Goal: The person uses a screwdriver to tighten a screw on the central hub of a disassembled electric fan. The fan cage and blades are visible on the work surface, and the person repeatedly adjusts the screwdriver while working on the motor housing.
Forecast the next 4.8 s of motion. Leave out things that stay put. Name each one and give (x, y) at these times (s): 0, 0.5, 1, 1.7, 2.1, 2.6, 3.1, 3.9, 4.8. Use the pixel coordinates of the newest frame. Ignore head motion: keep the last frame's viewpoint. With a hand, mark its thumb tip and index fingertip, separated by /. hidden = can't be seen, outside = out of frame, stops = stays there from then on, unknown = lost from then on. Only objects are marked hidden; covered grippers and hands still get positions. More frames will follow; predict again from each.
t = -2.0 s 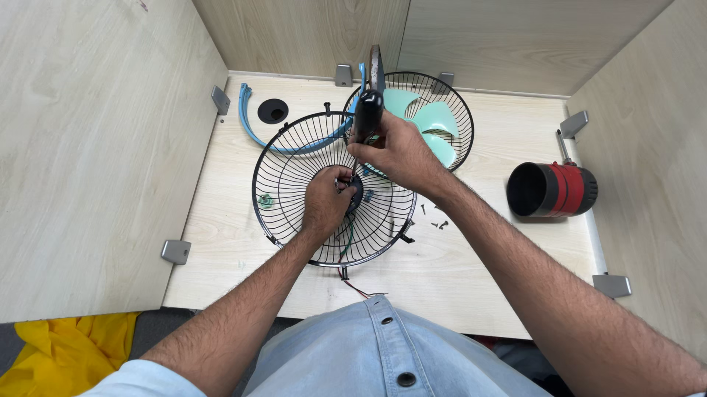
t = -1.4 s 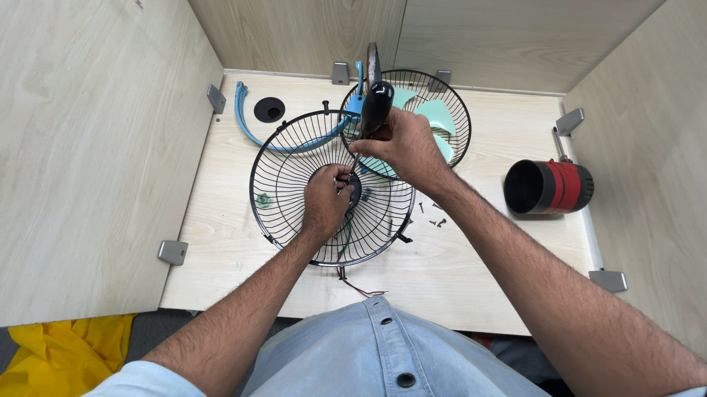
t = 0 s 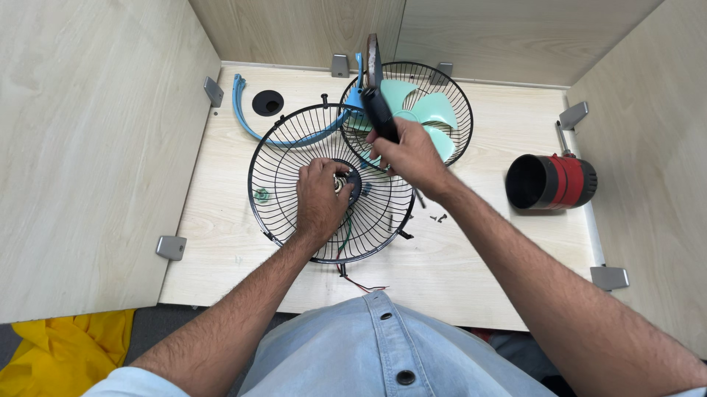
black-handled screwdriver: (388, 135) (367, 163) (368, 173) (373, 170) (400, 163) (410, 140) (397, 150) (426, 178) (441, 188)
left hand: (351, 188)/(343, 172) (351, 189)/(345, 175) (351, 186)/(347, 180) (355, 189)/(350, 180) (359, 191)/(352, 185) (358, 185)/(349, 170) (373, 144)/(381, 150) (363, 185)/(359, 185) (347, 164)/(348, 169)
right hand: (375, 147)/(371, 141) (352, 172)/(362, 176) (356, 182)/(360, 183) (364, 181)/(363, 181) (386, 133)/(394, 152) (409, 107)/(419, 130) (392, 117)/(401, 138) (405, 158)/(417, 171) (421, 171)/(424, 184)

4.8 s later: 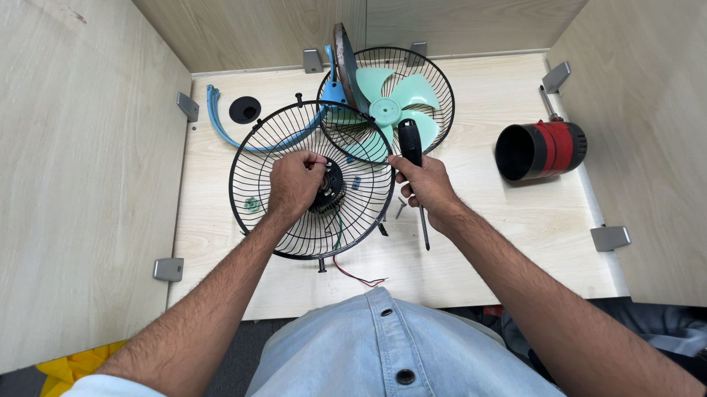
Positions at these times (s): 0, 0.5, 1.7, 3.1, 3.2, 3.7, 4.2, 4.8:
black-handled screwdriver: (415, 176) (415, 174) (411, 161) (413, 161) (414, 162) (408, 166) stops
left hand: (320, 164)/(322, 168) (326, 166)/(326, 172) (333, 169)/(332, 166) stops

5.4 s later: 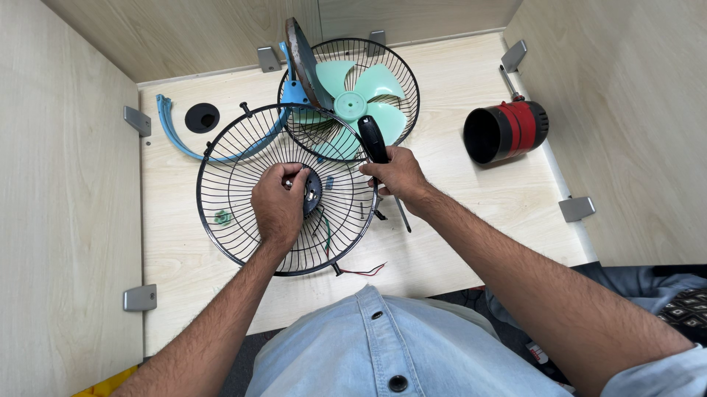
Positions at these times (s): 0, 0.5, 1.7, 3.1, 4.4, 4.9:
black-handled screwdriver: (381, 163) (381, 165) (385, 167) (404, 167) (316, 116) (304, 125)
black wire fan guard with motor hub: (287, 190) (287, 190) (291, 190) (311, 191) stops
left hand: (305, 173)/(299, 172) (306, 172)/(308, 171) (305, 173)/(305, 169) (325, 173)/(321, 170) (326, 178)/(310, 175) (325, 179)/(312, 180)
right hand: (363, 167)/(368, 170) (363, 168)/(367, 171) (368, 172)/(371, 171) (382, 169)/(390, 174) (313, 131)/(313, 106) (302, 145)/(297, 125)

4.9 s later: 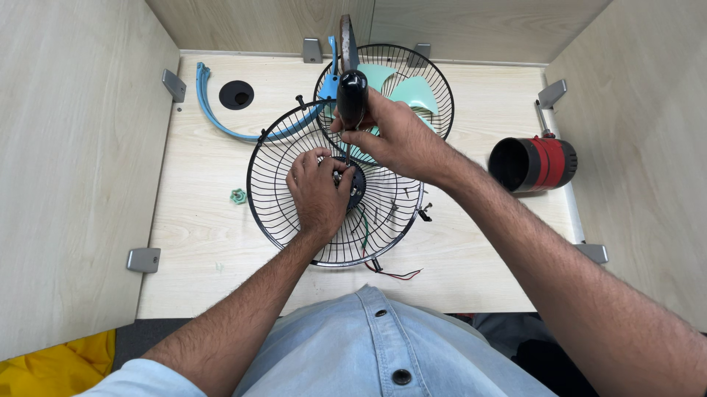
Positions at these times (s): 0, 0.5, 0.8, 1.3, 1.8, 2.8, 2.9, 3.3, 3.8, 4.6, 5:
black-handled screwdriver: (351, 116) (354, 116) (349, 115) (365, 113) (365, 116) (362, 115) (361, 118) (370, 115) (363, 118) (366, 110) (372, 118)
left hand: (353, 173)/(339, 172) (354, 173)/(341, 172) (354, 176)/(341, 172) (362, 182)/(330, 147) stops
right hand: (346, 135)/(344, 114) (351, 140)/(350, 122) (339, 137)/(350, 113) (361, 135)/(362, 118) (348, 137)/(350, 125) (356, 138)/(353, 125) (353, 142)/(358, 124) (345, 130)/(357, 129) (355, 140)/(361, 124) (361, 137)/(353, 122) (368, 138)/(361, 127)

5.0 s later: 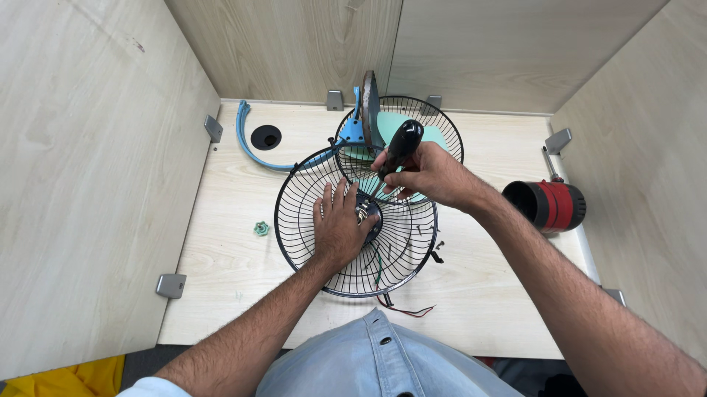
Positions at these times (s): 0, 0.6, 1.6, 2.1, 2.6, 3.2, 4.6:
right hand: (388, 179)/(381, 169) (388, 182)/(380, 172) (377, 184)/(391, 179) (382, 181)/(375, 169) (371, 175)/(392, 167) (378, 176)/(388, 164) (381, 185)/(376, 174)

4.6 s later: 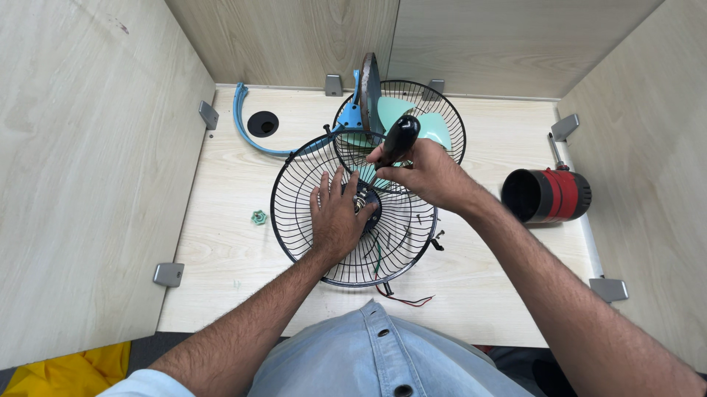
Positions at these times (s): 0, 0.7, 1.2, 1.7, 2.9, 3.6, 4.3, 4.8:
left hand: (374, 207)/(353, 174) (374, 207)/(353, 175) (374, 206)/(353, 174) (373, 222)/(348, 171) (360, 251)/(361, 184) stops
right hand: (379, 175)/(375, 163) (381, 173)/(372, 160) (370, 169)/(391, 168) (388, 165)/(382, 151) (376, 169)/(383, 156) (390, 168)/(383, 154) (386, 169)/(384, 155) (386, 168)/(377, 152)

